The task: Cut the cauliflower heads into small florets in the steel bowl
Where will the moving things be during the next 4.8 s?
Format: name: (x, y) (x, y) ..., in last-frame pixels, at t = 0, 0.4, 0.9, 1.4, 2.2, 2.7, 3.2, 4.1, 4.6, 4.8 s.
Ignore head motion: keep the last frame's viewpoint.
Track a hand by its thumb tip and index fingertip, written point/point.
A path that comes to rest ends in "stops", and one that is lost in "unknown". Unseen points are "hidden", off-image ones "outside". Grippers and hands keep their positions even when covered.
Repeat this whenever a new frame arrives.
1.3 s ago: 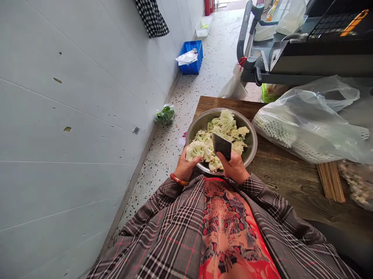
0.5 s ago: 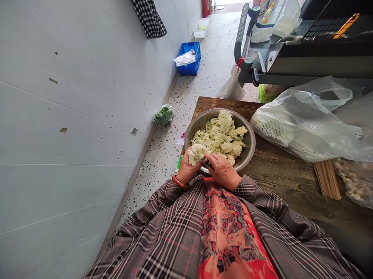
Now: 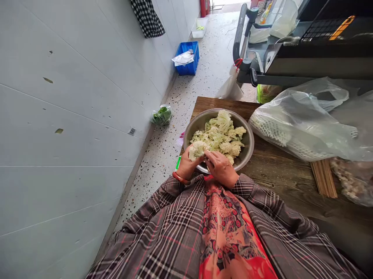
cleaver with wooden handle: (207, 162) (206, 160) (229, 144) (225, 145) (227, 141) (226, 138) (217, 152) (212, 168) (214, 164) (212, 157)
large cauliflower piece: (198, 150) (198, 151) (197, 150) (191, 155) (208, 158) (201, 146) (203, 147) (205, 153) (204, 156) (202, 156)
left hand: (205, 157)/(198, 145) (205, 157)/(198, 148) (201, 155)/(200, 145) (193, 157)/(193, 148) (209, 160)/(213, 152) (203, 147)/(199, 140) (210, 154)/(205, 143) (210, 162)/(206, 152) stops
right hand: (206, 161)/(202, 155) (205, 161)/(199, 152) (223, 146)/(220, 148) (220, 143)/(217, 140) (222, 140)/(216, 138) (221, 142)/(216, 140) (216, 156)/(210, 152) (216, 170)/(208, 158) (210, 167)/(207, 162) (211, 163)/(208, 162)

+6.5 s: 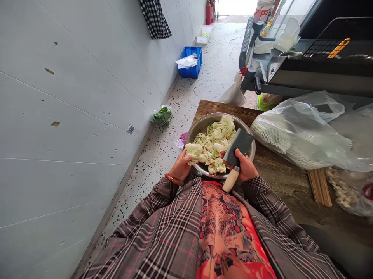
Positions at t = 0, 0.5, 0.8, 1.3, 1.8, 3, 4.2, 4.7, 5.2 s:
cleaver with wooden handle: (238, 150) (231, 149) (228, 149) (241, 147) (242, 152) (217, 165) (219, 160) (216, 171) (216, 169)
large cauliflower piece: (194, 152) (207, 161) (211, 162) (207, 154) (207, 150) (211, 156) (204, 154) (207, 158) (208, 159)
left hand: (193, 155)/(197, 146) (208, 174)/(213, 157) (213, 173)/(216, 158) (208, 161)/(210, 151) (209, 157)/(207, 146) (217, 165)/(214, 155) (214, 162)/(207, 150) (213, 166)/(211, 156) (215, 167)/(212, 158)
right hand: (235, 149)/(230, 149) (226, 152)/(221, 150) (224, 155)/(221, 159) (237, 150)/(236, 157) (240, 158)/(236, 153) (219, 168)/(213, 157) (221, 167)/(214, 160) (217, 175)/(210, 163) (217, 172)/(210, 162)

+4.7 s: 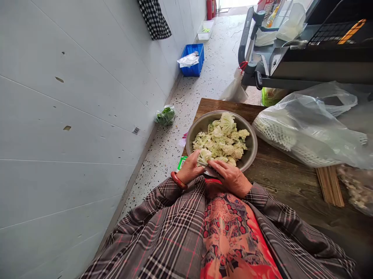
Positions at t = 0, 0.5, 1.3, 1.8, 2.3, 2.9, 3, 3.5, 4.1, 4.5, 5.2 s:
cleaver with wooden handle: (213, 170) (214, 169) (209, 168) (214, 162) (213, 160) (225, 143) (227, 144) (222, 152) (220, 156) (217, 157) (219, 161)
large cauliflower piece: (204, 157) (206, 159) (206, 157) (208, 154) (206, 154) (200, 151) (200, 150) (206, 146) (206, 151) (206, 154) (210, 152)
left hand: (210, 165)/(208, 156) (213, 167)/(210, 157) (211, 165)/(209, 160) (214, 161)/(211, 154) (210, 161)/(208, 155) (195, 144)/(200, 145) (195, 143)/(201, 144) (205, 149)/(207, 140) (208, 157)/(208, 142) (210, 161)/(209, 144) (216, 159)/(212, 147)
right hand: (215, 174)/(207, 162) (215, 171)/(207, 162) (213, 170)/(205, 160) (214, 168)/(208, 158) (214, 164)/(208, 157) (222, 148)/(222, 150) (223, 149)/(222, 149) (218, 157)/(215, 156) (218, 163)/(213, 159) (215, 162)/(212, 156) (218, 162)/(213, 156)

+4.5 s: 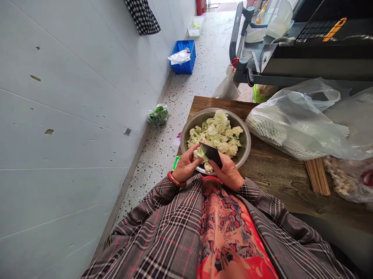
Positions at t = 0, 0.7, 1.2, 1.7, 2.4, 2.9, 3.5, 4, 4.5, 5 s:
cleaver with wooden handle: (212, 156) (214, 160) (224, 147) (219, 156) (212, 160) (210, 159) (208, 158) (210, 164) (219, 152) (222, 145)
large cauliflower piece: (200, 153) (205, 151) (201, 152) (202, 151) (201, 154) (203, 154) (204, 157) (202, 158) (202, 158) (192, 142)
left hand: (205, 160)/(204, 144) (211, 158)/(207, 146) (201, 151)/(202, 146) (203, 154)/(203, 144) (203, 157)/(203, 145) (205, 158)/(207, 150) (207, 160)/(209, 152) (209, 166)/(207, 153) (206, 163)/(207, 151) (191, 141)/(190, 138)
right hand: (210, 161)/(207, 155) (213, 161)/(208, 155) (222, 152)/(219, 151) (217, 162)/(212, 159) (212, 165)/(206, 157) (212, 165)/(207, 157) (211, 165)/(205, 153) (208, 167)/(202, 157) (216, 157)/(212, 155) (218, 150)/(217, 152)

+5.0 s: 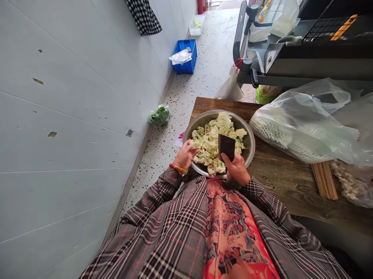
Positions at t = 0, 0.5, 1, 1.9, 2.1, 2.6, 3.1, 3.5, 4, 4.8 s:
cleaver with wooden handle: (227, 149) (245, 152) (242, 150) (220, 153) (239, 148) (256, 151) (253, 151) (247, 151) (252, 150) (230, 149)
small cauliflower floret: hidden (212, 131) (208, 133) (214, 153) (205, 146) hidden hidden hidden hidden hidden
pale cauliflower chunk: hidden hidden hidden hidden hidden hidden hidden (216, 135) (215, 131) (212, 150)
left hand: (194, 144)/(194, 141) (216, 133)/(214, 131) (211, 131)/(212, 127) (216, 159)/(217, 162) (207, 148)/(208, 147) (222, 154)/(225, 145) (202, 132)/(202, 129) (220, 139)/(223, 137) (211, 130)/(213, 129) (216, 155)/(216, 148)
right hand: (223, 154)/(221, 156) (240, 156)/(239, 156) (237, 157)/(236, 159) (230, 160)/(222, 152) (240, 158)/(235, 158) (250, 157)/(248, 160) (247, 157)/(244, 161) (243, 158)/(240, 163) (248, 157)/(244, 161) (229, 159)/(226, 161)

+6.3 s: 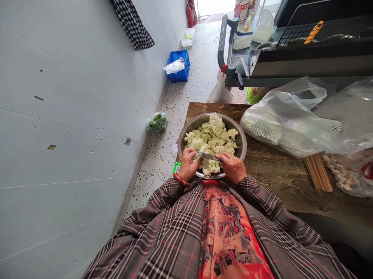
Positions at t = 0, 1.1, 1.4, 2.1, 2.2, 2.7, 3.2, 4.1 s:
cleaver with wooden handle: (207, 157) (216, 136) (211, 140) (229, 136) (224, 138) (220, 138) (224, 141) (231, 133)
pale cauliflower chunk: (200, 153) (207, 157) (205, 158) (200, 149) (202, 151) (204, 159) (200, 150) (211, 151)
left hand: (204, 158)/(201, 159) (208, 165)/(213, 157) (207, 165)/(210, 158) (197, 153)/(198, 147) (196, 151)/(200, 147) (203, 161)/(203, 154) (196, 153)/(198, 145) (209, 154)/(204, 149)
right hand: (220, 159)/(216, 157) (213, 153)/(215, 150) (208, 156)/(212, 153) (223, 147)/(223, 146) (219, 150)/(219, 148) (213, 154)/(213, 151) (216, 153)/(218, 151) (213, 155)/(221, 144)

